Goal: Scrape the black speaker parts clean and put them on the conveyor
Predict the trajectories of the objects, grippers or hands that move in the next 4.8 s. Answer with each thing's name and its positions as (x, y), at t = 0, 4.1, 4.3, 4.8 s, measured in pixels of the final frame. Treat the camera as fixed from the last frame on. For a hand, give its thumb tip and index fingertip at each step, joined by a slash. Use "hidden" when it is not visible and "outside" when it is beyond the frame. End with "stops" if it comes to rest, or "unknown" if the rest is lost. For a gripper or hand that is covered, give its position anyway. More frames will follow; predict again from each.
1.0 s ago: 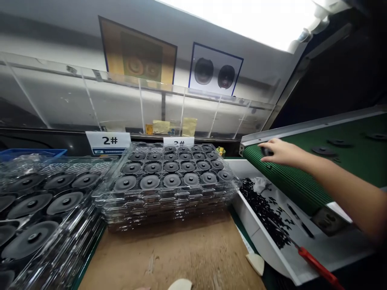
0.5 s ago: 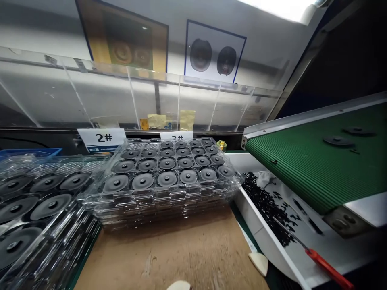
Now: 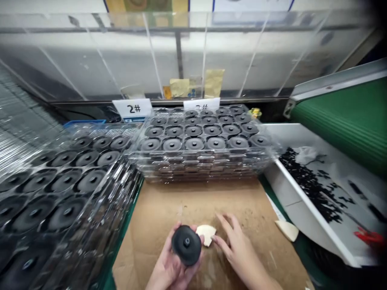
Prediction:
black round speaker part: (187, 245) outside outside outside
right hand: (216, 239)/(214, 221) outside/(257, 276) outside/(328, 279) (313, 257)/(338, 248)

